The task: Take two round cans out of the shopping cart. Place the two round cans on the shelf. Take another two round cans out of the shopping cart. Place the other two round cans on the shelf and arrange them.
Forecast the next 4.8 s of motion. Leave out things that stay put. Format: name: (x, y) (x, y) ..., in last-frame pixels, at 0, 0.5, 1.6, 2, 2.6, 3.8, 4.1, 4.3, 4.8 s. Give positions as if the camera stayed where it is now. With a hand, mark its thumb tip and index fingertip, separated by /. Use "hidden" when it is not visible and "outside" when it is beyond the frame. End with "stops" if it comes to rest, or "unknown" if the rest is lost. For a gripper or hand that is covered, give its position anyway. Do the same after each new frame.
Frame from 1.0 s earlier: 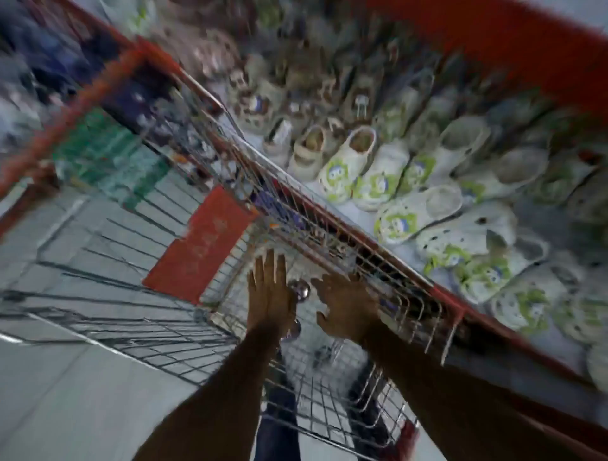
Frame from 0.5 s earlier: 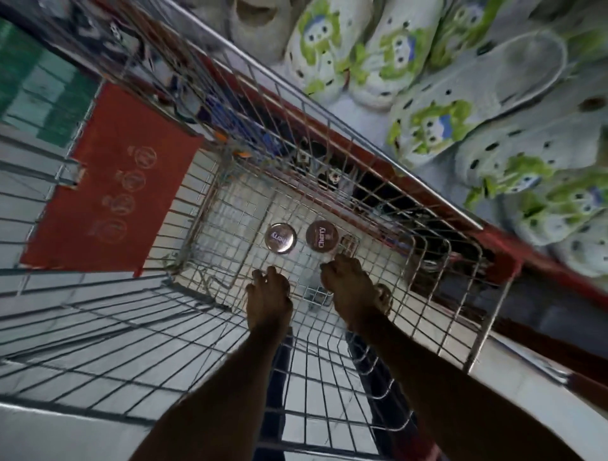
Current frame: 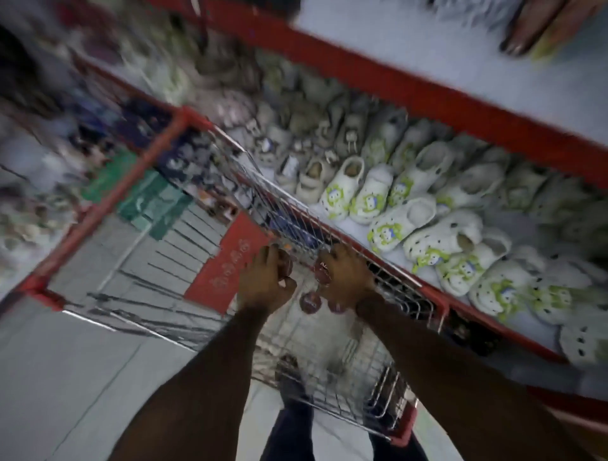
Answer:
round maroon Cherry polish can: (282, 263) (354, 50) outside outside outside stops
round maroon Cherry polish can: (324, 272) (434, 70) outside outside outside stops
round maroon Cherry polish can: (310, 302) (310, 302) (310, 302) (310, 302) (310, 302) (297, 293) (266, 233) (250, 161) (520, 43)
round maroon Cherry polish can: (338, 304) (338, 304) (338, 304) (338, 304) (338, 304) (328, 298) (297, 232) (290, 173) (600, 45)
left hand: (289, 282)/(276, 255) (379, 93)/(359, 21) outside outside (494, 77)/(499, 61) (295, 307)/(297, 295) (270, 246)/(264, 217) (265, 176)/(251, 144) (516, 89)/(502, 41)
right hand: (320, 289)/(324, 258) (446, 91)/(488, 10) outside outside (560, 72)/(585, 41) (336, 308)/(329, 296) (298, 235)/(298, 220) (290, 177)/(296, 152) (566, 67)/outside

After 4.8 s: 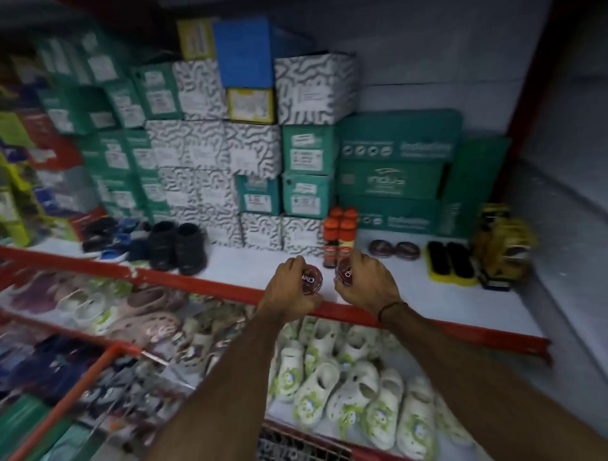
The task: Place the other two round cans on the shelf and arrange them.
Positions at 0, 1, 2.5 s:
round maroon Cherry polish can: (310, 279) (391, 258) (388, 260)
round maroon Cherry polish can: (346, 272) (413, 262) (414, 262)
left hand: (318, 298)/(305, 277) (387, 277)/(390, 257) (441, 284)/(442, 255)
right hand: (338, 282)/(352, 264) (415, 282)/(413, 269) (463, 279)/(459, 259)

